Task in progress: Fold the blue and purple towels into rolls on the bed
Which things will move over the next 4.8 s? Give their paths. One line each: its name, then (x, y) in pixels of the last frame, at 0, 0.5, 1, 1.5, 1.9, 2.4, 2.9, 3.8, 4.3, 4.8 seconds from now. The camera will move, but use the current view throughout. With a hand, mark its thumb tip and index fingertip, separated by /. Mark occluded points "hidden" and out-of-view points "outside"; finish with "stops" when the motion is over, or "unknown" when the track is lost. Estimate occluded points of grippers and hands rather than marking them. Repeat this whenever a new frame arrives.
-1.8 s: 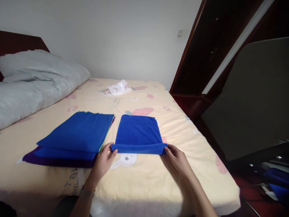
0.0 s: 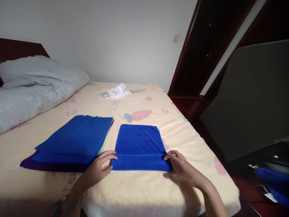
blue towel with white tag: (140, 148) (139, 140) (139, 139) (140, 140) (141, 149) (141, 142) (142, 139) (142, 142) (140, 136) (155, 128)
left hand: (111, 165)/(117, 159) (115, 148)/(116, 145) (120, 143)/(116, 146) (120, 143)/(117, 140) (111, 160)/(117, 152) (117, 150)/(119, 149) (123, 138)/(117, 145) (120, 145)/(119, 143) (123, 133)/(118, 138) (133, 125)/(129, 123)
right hand: (168, 170)/(164, 160) (165, 146)/(164, 144) (162, 143)/(163, 147) (162, 144)/(165, 147) (170, 161)/(167, 151) (166, 148)/(165, 144) (162, 140)/(165, 140) (163, 145)/(162, 138) (160, 135)/(163, 137) (180, 124)/(181, 122)

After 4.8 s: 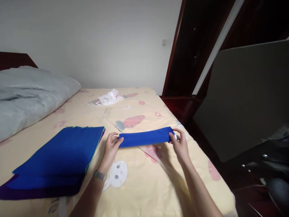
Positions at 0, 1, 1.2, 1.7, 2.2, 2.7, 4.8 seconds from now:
blue towel with white tag: (146, 137) (164, 129) stops
blue towel with green trim: (64, 151) (64, 151) (64, 151) (63, 152) (104, 192) (126, 189) outside
left hand: (123, 137)/(118, 134) (99, 161)/(99, 154) (76, 178)/(75, 167) (71, 170)/(76, 167) unknown
right hand: (170, 132)/(172, 129) (189, 137)/(186, 134) (173, 150)/(170, 148) (126, 173)/(124, 174) (128, 177)/(128, 166) (146, 156)/(149, 149) (206, 214)/(197, 191)

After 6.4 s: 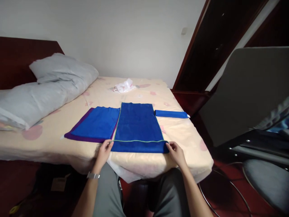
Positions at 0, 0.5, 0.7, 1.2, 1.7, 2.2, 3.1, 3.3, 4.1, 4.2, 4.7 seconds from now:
left hand: (113, 144)/(113, 143) (114, 148)/(114, 145) (114, 147)/(112, 144) (112, 149)/(112, 148) (113, 155)/(116, 149) (113, 141)/(113, 141) (113, 143)/(111, 142) (112, 144)/(112, 141) (113, 137)/(112, 136) (113, 135)/(112, 135) (114, 144)/(113, 141)
right hand: (167, 144)/(167, 146) (167, 149)/(168, 149) (167, 148)/(168, 148) (166, 147)/(167, 145) (164, 155)/(162, 150) (166, 140)/(165, 141) (164, 142)/(165, 138) (165, 141)/(164, 139) (164, 135)/(163, 134) (165, 135)/(163, 134) (164, 142)/(164, 141)

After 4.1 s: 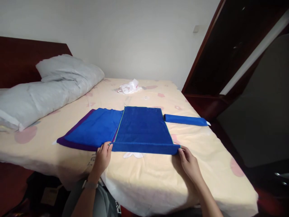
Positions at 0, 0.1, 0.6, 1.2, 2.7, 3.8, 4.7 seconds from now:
blue towel with green trim: (143, 130) (143, 131) (144, 141) (143, 141) (143, 138) stops
left hand: (111, 146)/(111, 144) (111, 144)/(111, 143) (113, 155)/(111, 152) (111, 164)/(115, 158) (110, 160)/(114, 154) (115, 147)/(111, 151) (116, 152)/(113, 151)
right hand: (179, 149)/(176, 146) (181, 148)/(177, 146) (178, 159)/(179, 156) (180, 168)/(176, 162) (180, 156)/(178, 157) (177, 150)/(177, 153) (179, 160)/(177, 153)

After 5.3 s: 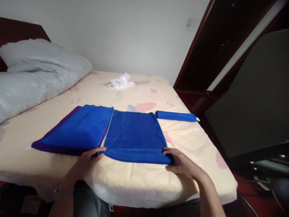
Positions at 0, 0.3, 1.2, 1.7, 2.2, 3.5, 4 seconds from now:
blue towel with green trim: (135, 137) (135, 135) (134, 131) (135, 136) (135, 134) (136, 132) (133, 129)
left hand: (103, 154)/(106, 150) (102, 149)/(102, 149) (106, 142)/(103, 135) (103, 148)/(105, 142) (104, 145)/(105, 141) (107, 137)/(106, 137) (110, 133)/(107, 127)
right hand: (168, 164)/(163, 154) (169, 159)/(164, 151) (166, 141)/(165, 140) (169, 144)/(169, 142) (166, 146)/(164, 142) (166, 137)/(165, 133) (160, 136)/(157, 130)

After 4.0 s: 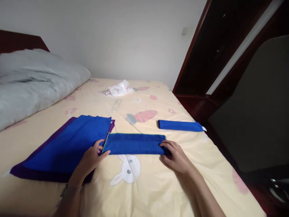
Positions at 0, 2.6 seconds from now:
blue towel with green trim: (134, 144) (193, 138)
left hand: (108, 151)/(105, 142) (46, 172)/(41, 167)

